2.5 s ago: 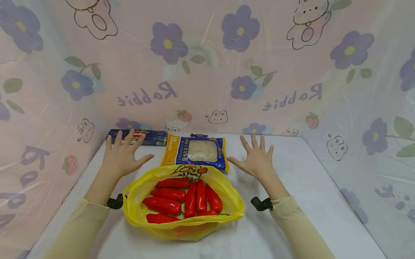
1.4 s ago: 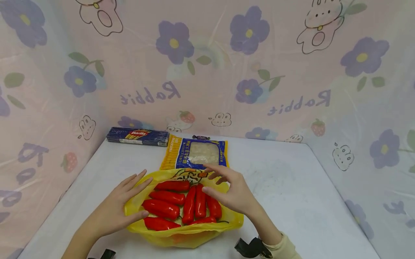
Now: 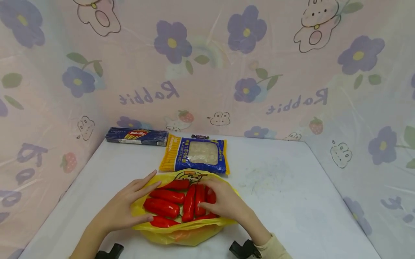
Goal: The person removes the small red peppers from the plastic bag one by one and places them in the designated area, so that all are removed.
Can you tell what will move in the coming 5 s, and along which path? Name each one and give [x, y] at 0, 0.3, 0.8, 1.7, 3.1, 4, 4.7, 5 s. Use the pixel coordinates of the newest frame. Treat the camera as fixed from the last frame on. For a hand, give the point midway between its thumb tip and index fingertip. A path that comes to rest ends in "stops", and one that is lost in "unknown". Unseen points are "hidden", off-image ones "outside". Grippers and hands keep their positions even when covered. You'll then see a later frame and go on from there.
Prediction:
small red pepper: [211, 197] [211, 196] [212, 198] [211, 194] [199, 184] [221, 154] [247, 157] [250, 156]
right hand: [200, 196] [208, 195] [211, 198] [211, 194] [202, 185] [226, 154] [252, 154] [255, 154]

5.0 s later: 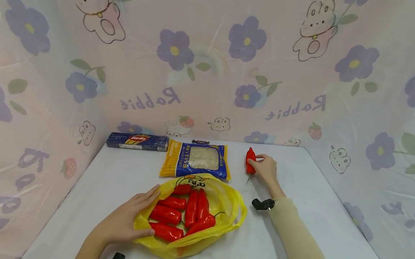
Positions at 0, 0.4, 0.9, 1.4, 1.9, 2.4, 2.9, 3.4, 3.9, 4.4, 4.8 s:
small red pepper: [250, 160] [247, 158] [246, 158] [244, 159] [251, 160] [251, 160] [244, 156] stops
right hand: [255, 159] [252, 157] [252, 155] [253, 156] [253, 153] [255, 155] [249, 154] [246, 155] [248, 154] stops

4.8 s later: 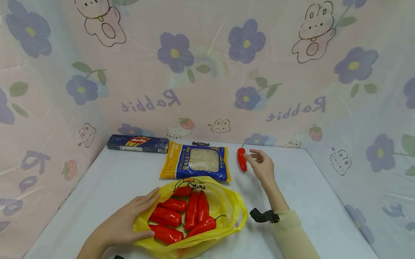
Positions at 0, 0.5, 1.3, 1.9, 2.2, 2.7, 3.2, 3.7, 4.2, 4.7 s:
small red pepper: [203, 227] [203, 227] [203, 227] [203, 227] [204, 227] [205, 226] [199, 223] [196, 218] [203, 198] [217, 182]
right hand: [249, 153] [243, 161] [214, 192] [205, 225] [208, 228] [211, 228] [209, 221] [208, 212] [217, 193] [233, 176]

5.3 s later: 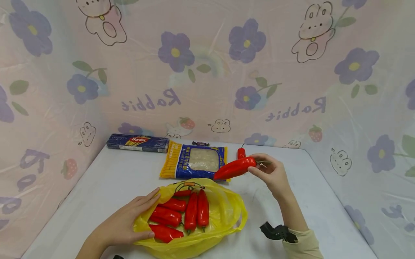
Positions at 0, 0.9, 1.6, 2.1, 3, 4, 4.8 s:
small red pepper: [235, 168] [257, 164] [265, 165] [263, 164] [262, 168] [262, 169] [260, 161]
right hand: [253, 164] [272, 158] [276, 154] [272, 151] [268, 157] [268, 163] [267, 158]

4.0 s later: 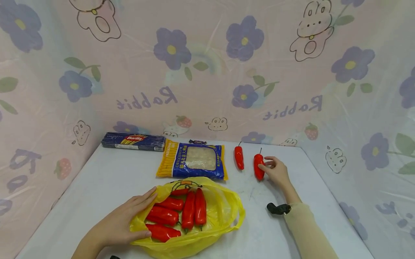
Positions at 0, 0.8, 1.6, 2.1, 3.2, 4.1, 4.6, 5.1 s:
right hand: [265, 162] [264, 156] [265, 157] [265, 152] [212, 188] [199, 217] [203, 220] [205, 220]

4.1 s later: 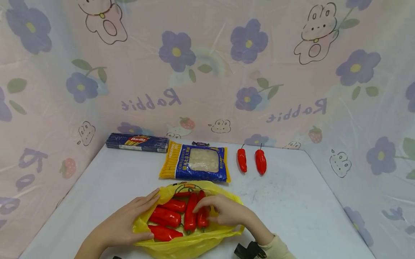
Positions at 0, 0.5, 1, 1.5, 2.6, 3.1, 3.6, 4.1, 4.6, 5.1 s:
small red pepper: [203, 211] [205, 211] [207, 212] [207, 211] [206, 208] [226, 186] [245, 170] [252, 169] [261, 167] [273, 168]
right hand: [201, 219] [205, 222] [207, 222] [206, 219] [208, 217] [227, 189] [249, 165] [256, 159] [268, 157] [279, 157]

